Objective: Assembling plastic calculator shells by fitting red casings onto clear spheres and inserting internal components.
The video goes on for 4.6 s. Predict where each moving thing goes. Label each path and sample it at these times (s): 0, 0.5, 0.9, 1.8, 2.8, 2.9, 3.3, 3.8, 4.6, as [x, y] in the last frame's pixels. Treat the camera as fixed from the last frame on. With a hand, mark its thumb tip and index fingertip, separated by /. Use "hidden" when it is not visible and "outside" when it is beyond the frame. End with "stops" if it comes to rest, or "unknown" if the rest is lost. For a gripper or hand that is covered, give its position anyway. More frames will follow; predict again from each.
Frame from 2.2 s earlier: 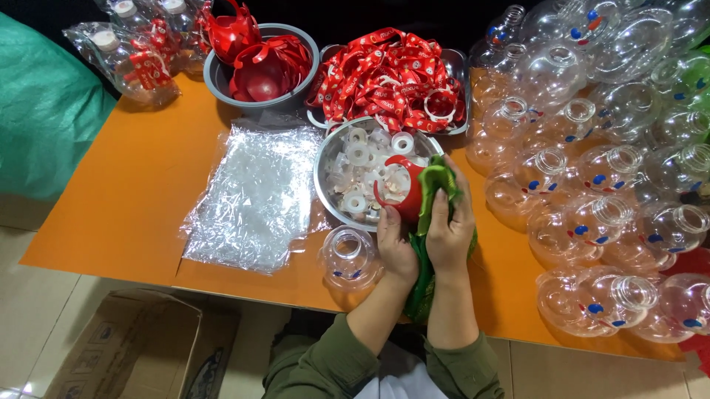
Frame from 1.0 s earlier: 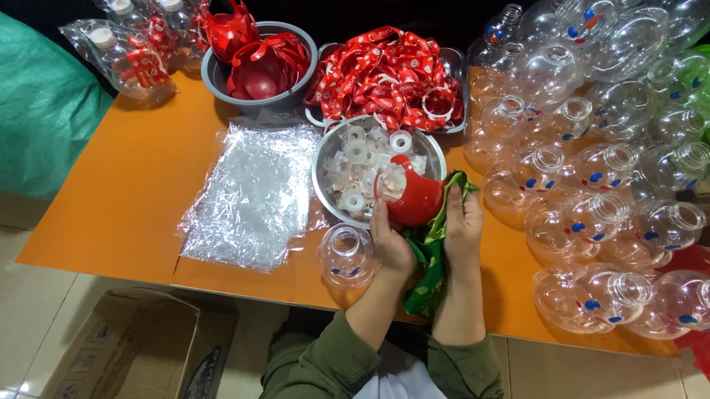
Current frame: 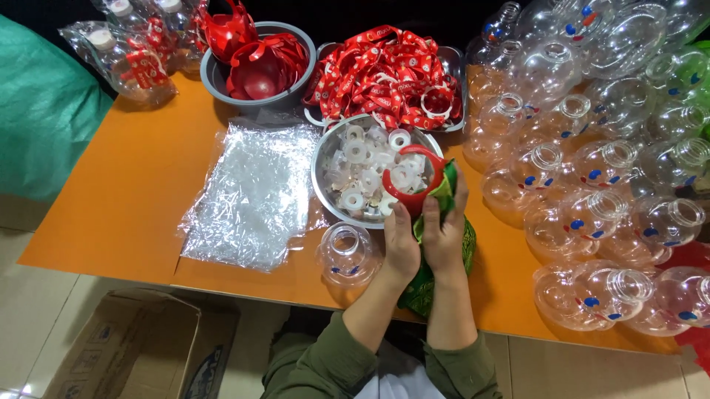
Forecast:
red plastic casing: [415, 186] [446, 194] [424, 185] [429, 175] [423, 199] [426, 203] [417, 198] [419, 206] [421, 207]
green patterned cloth: [437, 244] [447, 253] [446, 241] [456, 247] [433, 255] [432, 255] [433, 259] [444, 259] [438, 261]
left hand: [392, 194]/[434, 191] [442, 213]/[407, 182] [423, 206]/[422, 191] [399, 207]/[415, 183] [398, 207]/[422, 212] [399, 206]/[420, 214] [406, 203]/[397, 185] [429, 227]/[402, 213] [391, 217]/[392, 182]
right hand: [427, 198]/[454, 166] [484, 189]/[465, 193] [462, 191]/[478, 180] [416, 210]/[411, 197] [444, 192]/[447, 176] [449, 191]/[448, 183] [443, 203]/[440, 207] [476, 187]/[462, 202] [453, 186]/[451, 182]

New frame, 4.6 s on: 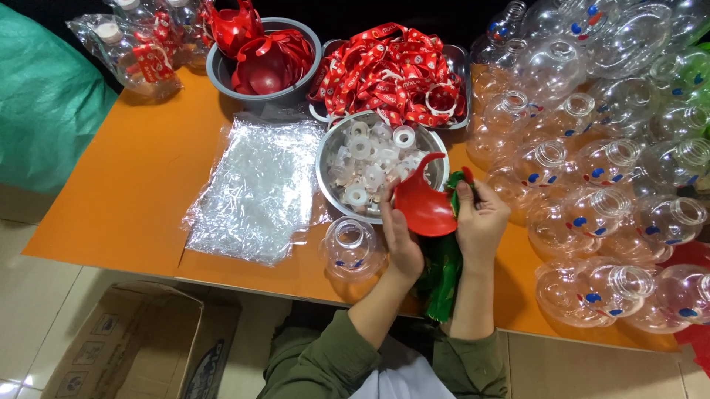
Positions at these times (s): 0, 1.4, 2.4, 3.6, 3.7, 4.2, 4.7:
red plastic casing: [425, 204] [419, 211] [417, 211] [464, 214] [464, 214] [449, 226] [446, 232]
green patterned cloth: [442, 257] [447, 267] [448, 253] [422, 333] stops
clear round plastic bottle: [353, 249] [353, 249] [353, 249] [353, 249] [353, 249] [349, 254] [359, 264]
left hand: [396, 212]/[397, 178] [397, 231]/[388, 194] [398, 234]/[384, 201] [410, 240]/[392, 218] [404, 248]/[356, 202] [359, 263]/[358, 215] [386, 283]/[373, 219]
right hand: [457, 184]/[455, 179] [425, 251]/[433, 237] [418, 272]/[407, 256] [478, 221]/[483, 211] [479, 224]/[482, 219] [472, 217]/[466, 229] [462, 221]/[460, 234]

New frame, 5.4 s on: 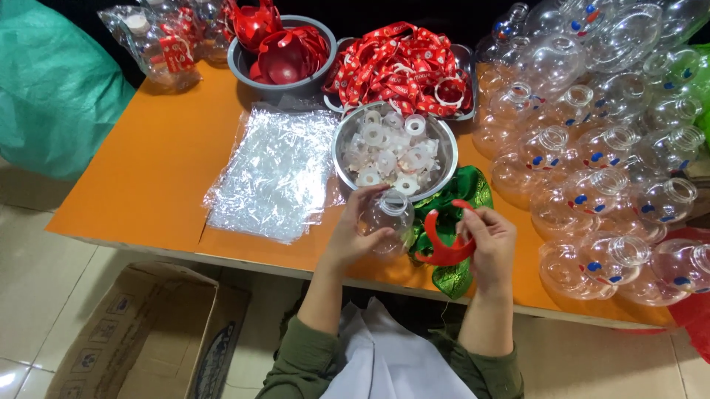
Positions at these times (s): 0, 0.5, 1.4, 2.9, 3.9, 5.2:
red plastic casing: [447, 242] [411, 260] [410, 258] [413, 256] [409, 255] [408, 252]
clear round plastic bottle: [387, 222] [391, 215] [398, 219] stops
left hand: [398, 234]/[383, 186] [393, 218]/[369, 190] [399, 233]/[372, 194] [396, 229]/[376, 196] [385, 232]/[375, 198] [376, 223]/[377, 199]
right hand: [468, 208]/[463, 227] [416, 227]/[421, 245] [415, 222]/[426, 245] [418, 220]/[426, 238] [417, 221]/[423, 239] [425, 208]/[420, 230]

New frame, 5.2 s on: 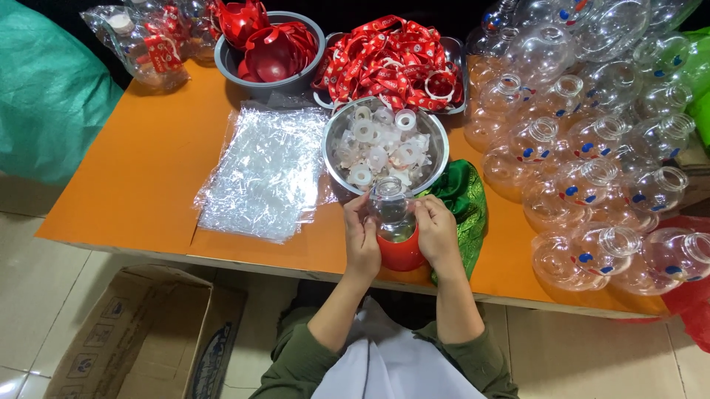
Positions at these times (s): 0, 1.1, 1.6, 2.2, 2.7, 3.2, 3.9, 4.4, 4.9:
red plastic casing: [399, 248] [398, 246] [396, 243] [377, 235] [342, 220] [324, 224] stops
clear round plastic bottle: [394, 214] [395, 220] [391, 216] [372, 207] [338, 196] [321, 209] stops
left hand: [367, 219]/[367, 195] [368, 223]/[368, 200] [387, 223]/[366, 194] [356, 204]/[351, 173] [318, 193]/[318, 160] [289, 195]/[302, 180] [367, 223]/[378, 215] [401, 164]/[387, 145] [395, 163]/[384, 157]
right hand: [416, 203]/[411, 226] [420, 205]/[409, 217] [418, 204]/[401, 202] [380, 243]/[394, 192] [343, 234]/[356, 187] [324, 245]/[339, 198] [381, 212]/[386, 191] [413, 161]/[414, 150] [398, 150]/[401, 143]

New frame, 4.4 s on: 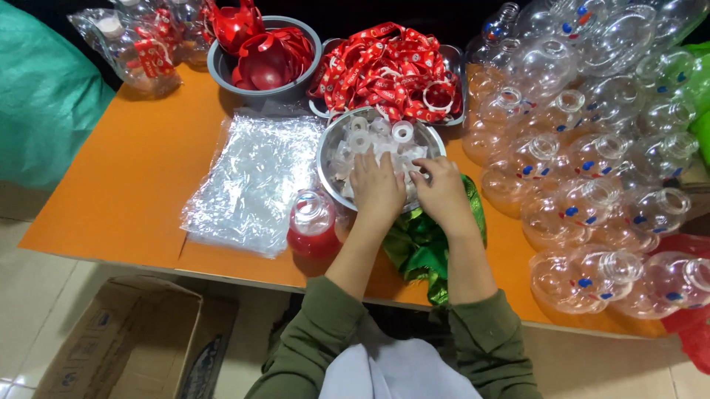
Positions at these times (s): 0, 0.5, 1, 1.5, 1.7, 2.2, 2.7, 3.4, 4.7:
translucent plastic cap insert: hidden hidden hidden [392, 149] [393, 152] [385, 157] [392, 169] [404, 169] [416, 173]
left hand: [400, 176]/[385, 157] [394, 175]/[382, 168] [391, 176]/[378, 159] [394, 172]/[383, 156] [399, 176]/[383, 141] [392, 173]/[365, 139] [380, 173]/[388, 147] [402, 176]/[397, 147] [412, 186]/[413, 153]
right hand: [412, 174]/[413, 162] [396, 161]/[400, 154] [391, 158]/[393, 143] [393, 160]/[401, 152] [395, 169]/[402, 159] [406, 167]/[399, 161] [426, 196]/[440, 197] [431, 182]/[434, 186] [420, 181]/[420, 188]

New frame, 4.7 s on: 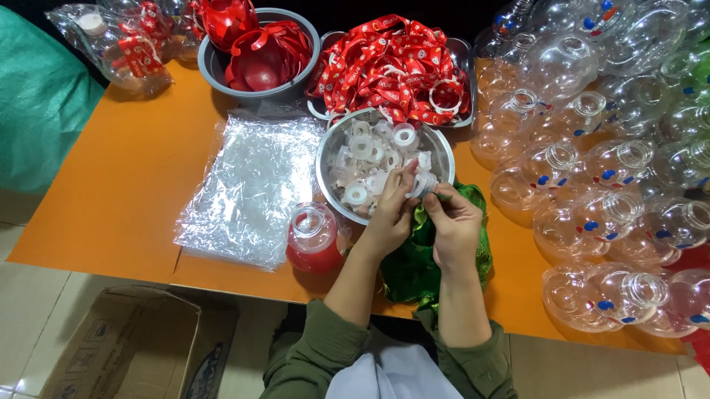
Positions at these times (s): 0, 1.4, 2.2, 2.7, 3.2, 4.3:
left hand: [418, 198]/[420, 163] [410, 193]/[408, 163] [416, 191]/[382, 150] [416, 190]/[403, 154] [424, 196]/[417, 161] [410, 191]/[402, 159]
right hand: [426, 193]/[426, 199] [423, 195]/[428, 187] [426, 188]/[429, 182] [415, 190]/[417, 191] [445, 190]/[440, 186] [423, 197]/[415, 191]

